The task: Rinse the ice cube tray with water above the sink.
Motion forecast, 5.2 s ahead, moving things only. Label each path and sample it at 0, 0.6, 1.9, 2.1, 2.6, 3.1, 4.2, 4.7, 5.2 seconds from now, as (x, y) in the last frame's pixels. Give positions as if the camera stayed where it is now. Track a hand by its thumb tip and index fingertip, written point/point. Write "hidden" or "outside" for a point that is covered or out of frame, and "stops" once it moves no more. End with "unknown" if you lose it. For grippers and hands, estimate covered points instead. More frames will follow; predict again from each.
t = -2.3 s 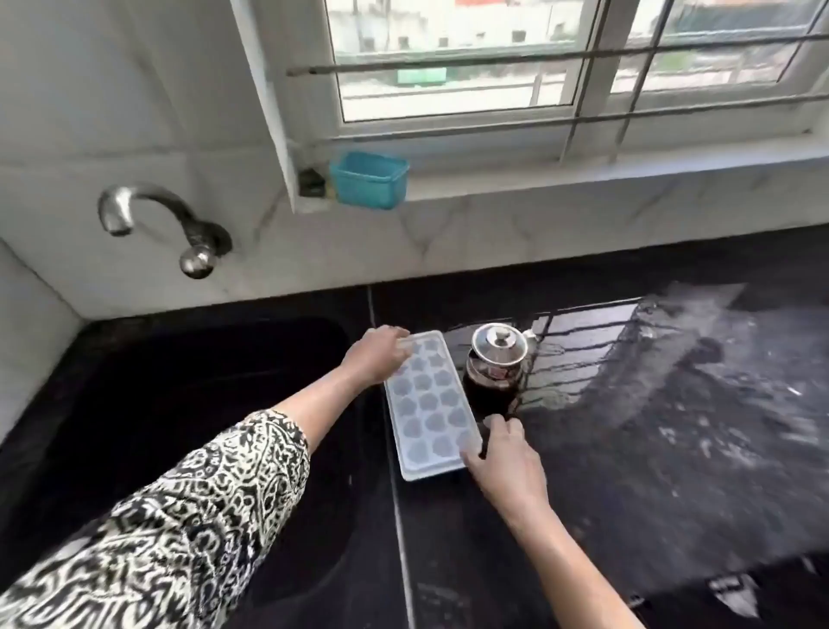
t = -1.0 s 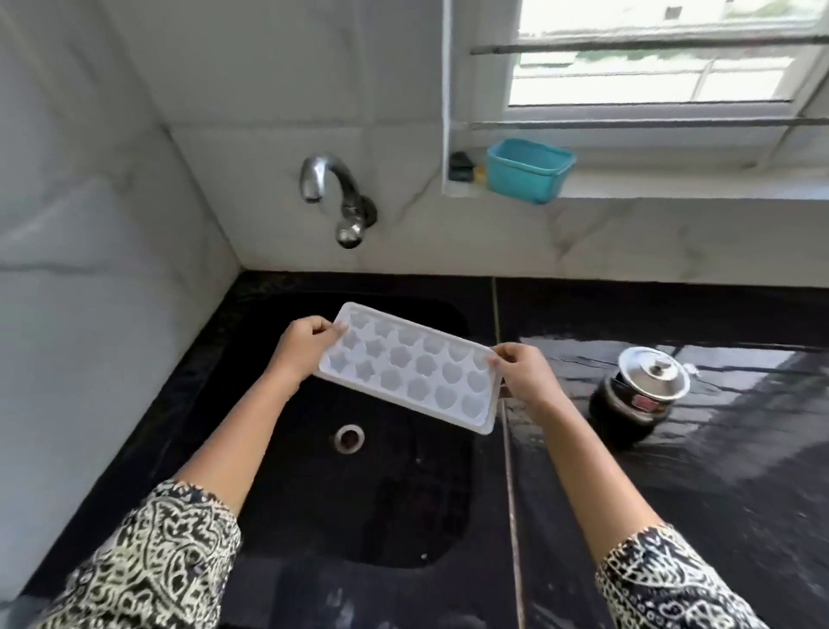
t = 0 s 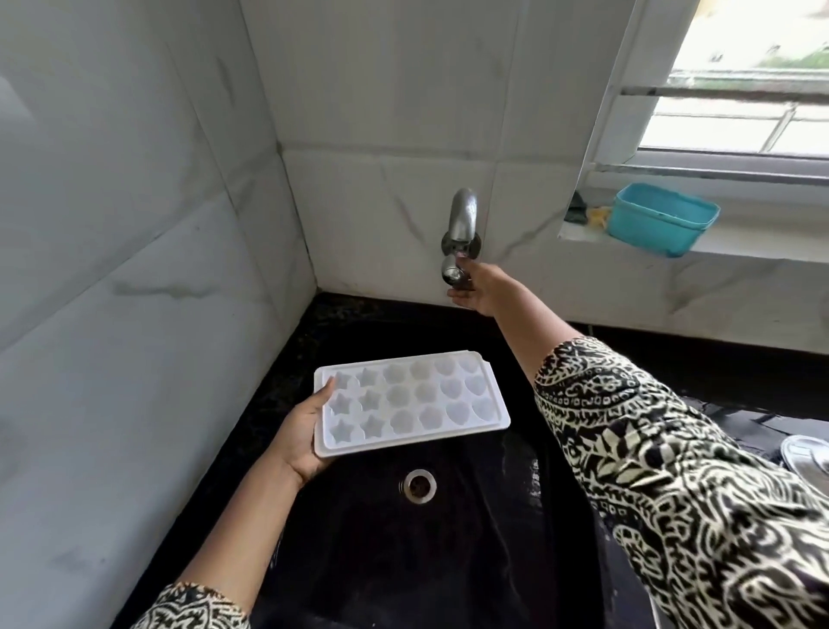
white ice cube tray: (411, 401) (419, 413) (419, 420) (418, 420) (396, 405) (397, 390) (389, 396) (391, 401) (376, 382)
left hand: (340, 380)/(370, 383) (346, 391)/(374, 395) (346, 399)/(374, 403) (343, 398)/(371, 403) (323, 388)/(352, 390) (325, 369)/(350, 366) (321, 384)/(346, 378) (319, 386)/(338, 375) (303, 371)/(327, 365)
right hand: (451, 254)/(449, 270) (447, 258)/(454, 271) (443, 266)/(449, 269) (444, 263)/(450, 270) (492, 332)/(477, 320) (436, 357)/(447, 340) (426, 362)/(437, 338) (430, 367)/(439, 349) (427, 356)/(430, 337)

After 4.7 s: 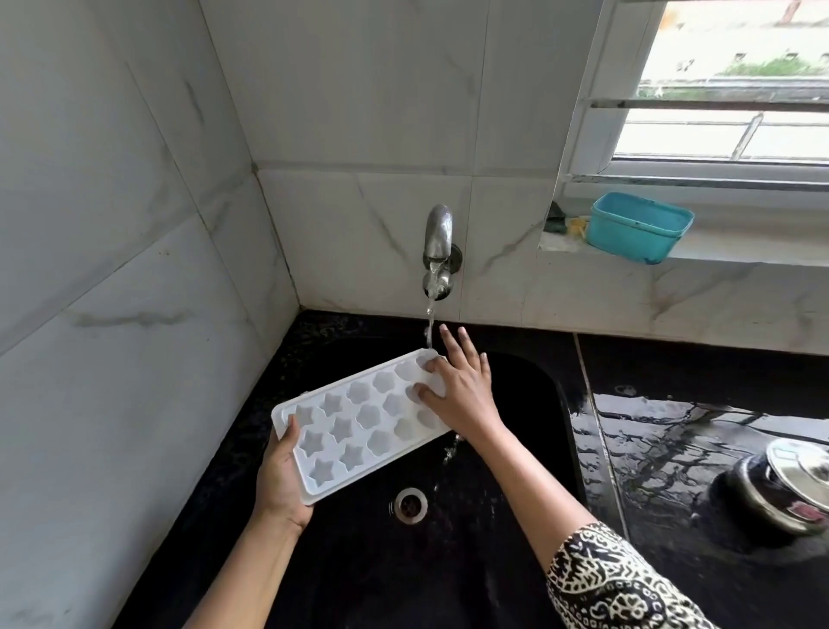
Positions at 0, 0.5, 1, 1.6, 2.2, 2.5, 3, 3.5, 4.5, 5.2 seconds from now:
white ice cube tray: (374, 423) (358, 403) (366, 388) (367, 409) (371, 408) (372, 411) (361, 401) (360, 402) (365, 396) (369, 399)
left hand: (298, 411)/(318, 398) (281, 397)/(307, 389) (291, 386)/(314, 377) (293, 398)/(309, 388) (302, 400)/(311, 390) (300, 406)/(311, 394) (289, 395)/(298, 386) (288, 396)/(300, 388) (298, 394)/(303, 386) (299, 402)/(303, 392)
right hand: (414, 385)/(423, 365) (409, 375)/(413, 354) (415, 360)/(425, 339) (429, 372)/(425, 366) (419, 377)/(418, 364) (412, 386)/(422, 364) (417, 368)/(418, 354) (422, 391)/(428, 371) (422, 372)/(424, 363) (428, 366)/(423, 369)

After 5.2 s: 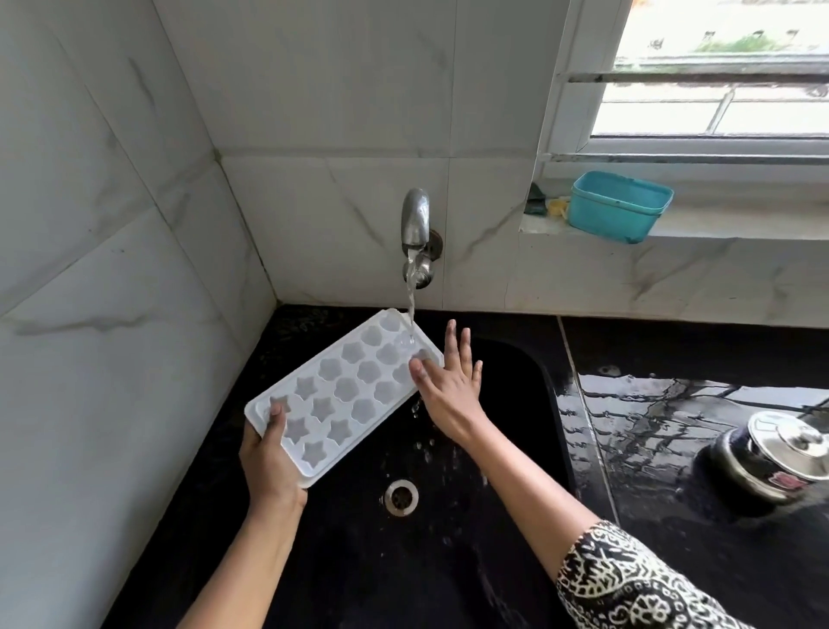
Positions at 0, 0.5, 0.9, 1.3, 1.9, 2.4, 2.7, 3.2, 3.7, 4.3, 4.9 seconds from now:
white ice cube tray: (351, 394) (337, 397) (356, 403) (376, 406) (383, 400) (377, 413) (380, 414) (387, 411) (373, 420) (374, 402) (374, 399)
left hand: (277, 402)/(281, 392) (261, 399)/(268, 390) (285, 407)/(290, 395) (307, 406)/(314, 396) (314, 399)/(320, 389) (309, 406)/(315, 393) (309, 404)/(318, 394) (309, 399)/(327, 397) (292, 399)/(309, 399) (295, 387)/(309, 390) (293, 382)/(307, 385)
right hand: (410, 358)/(406, 360) (414, 396)/(412, 357) (437, 356)/(436, 376) (378, 367)/(392, 351) (387, 356)/(401, 345) (401, 370)/(404, 364) (391, 382)/(403, 366) (392, 369)/(401, 355) (417, 396)/(403, 354) (421, 383)/(414, 364) (393, 389)/(402, 362)

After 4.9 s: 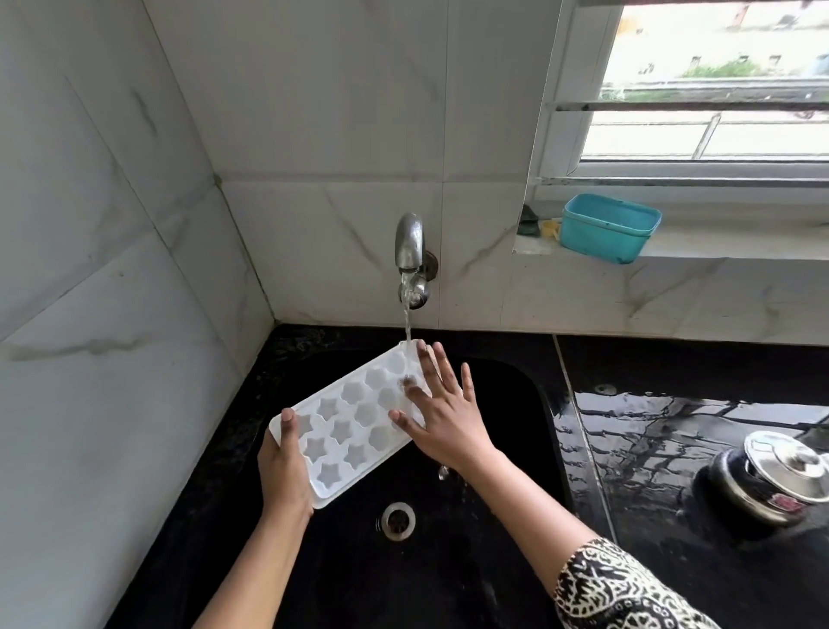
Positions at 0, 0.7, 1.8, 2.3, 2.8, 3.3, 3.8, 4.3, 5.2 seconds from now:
white ice cube tray: (369, 420) (377, 421) (365, 424) (358, 400) (354, 397) (366, 401) (357, 405) (364, 405) (386, 419)
left hand: (288, 404)/(302, 407) (298, 410)/(315, 413) (286, 408)/(300, 411) (279, 396)/(293, 398) (273, 391)/(290, 395) (288, 399)/(305, 400) (273, 393)/(286, 394) (285, 384)/(300, 391) (314, 409)/(330, 412)
right hand: (388, 410)/(397, 382) (394, 380)/(399, 396) (398, 397)/(409, 399) (390, 398)/(398, 377) (398, 388)/(398, 379) (390, 375)/(399, 387) (410, 419)/(403, 393) (443, 425)/(408, 385) (410, 392)/(407, 383)

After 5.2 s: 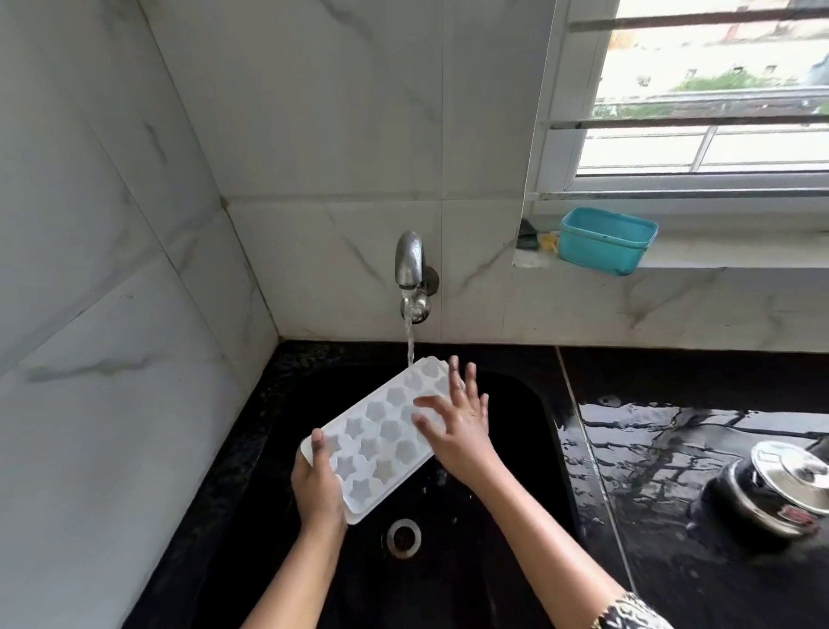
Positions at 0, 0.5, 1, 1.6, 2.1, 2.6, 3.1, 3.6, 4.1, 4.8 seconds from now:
white ice cube tray: (390, 434) (414, 441) (414, 439) (403, 436) (405, 436) (392, 443) (395, 419) stops
left hand: (318, 426)/(334, 429) (339, 422)/(352, 421) (339, 416)/(352, 417) (331, 418)/(342, 417) (333, 421)/(345, 423) (318, 435)/(332, 439) (325, 409)/(332, 415) (325, 406)/(335, 411) (325, 399)/(337, 404) (331, 404)/(341, 407)
right hand: (413, 408)/(410, 398) (411, 412)/(415, 402) (406, 411)/(415, 398) (394, 413)/(399, 392) (396, 425)/(405, 391) (426, 438)/(427, 416) (403, 407)/(406, 403) (393, 406)/(398, 391) (402, 406)/(401, 389) (402, 405)/(404, 395)

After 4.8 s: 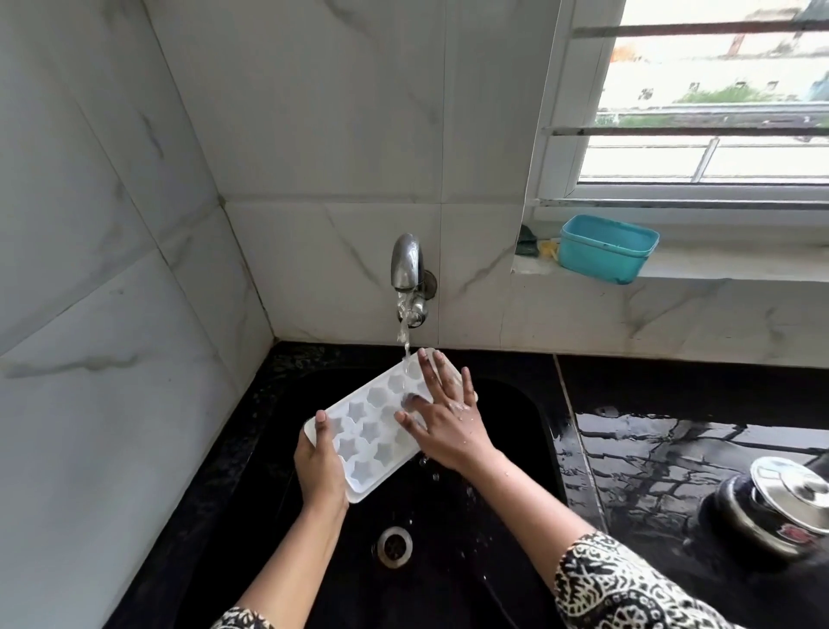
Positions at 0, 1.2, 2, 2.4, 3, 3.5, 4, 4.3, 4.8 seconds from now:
white ice cube tray: (390, 420) (380, 413) (375, 411) (379, 411) (378, 424) (408, 421) (422, 429) (418, 435) (424, 436)
left hand: (323, 406)/(333, 410) (311, 401)/(324, 405) (307, 402)/(323, 408) (310, 403)/(326, 409) (306, 413)/(323, 419) (337, 404)/(347, 409) (352, 409)/(363, 415) (347, 412)/(356, 415) (355, 414)/(366, 416)
right hand: (395, 410)/(398, 400) (395, 422)/(401, 410) (389, 424)/(396, 407) (394, 420)/(398, 410) (404, 433)/(401, 418) (420, 418)/(426, 381) (393, 413)/(401, 406) stops

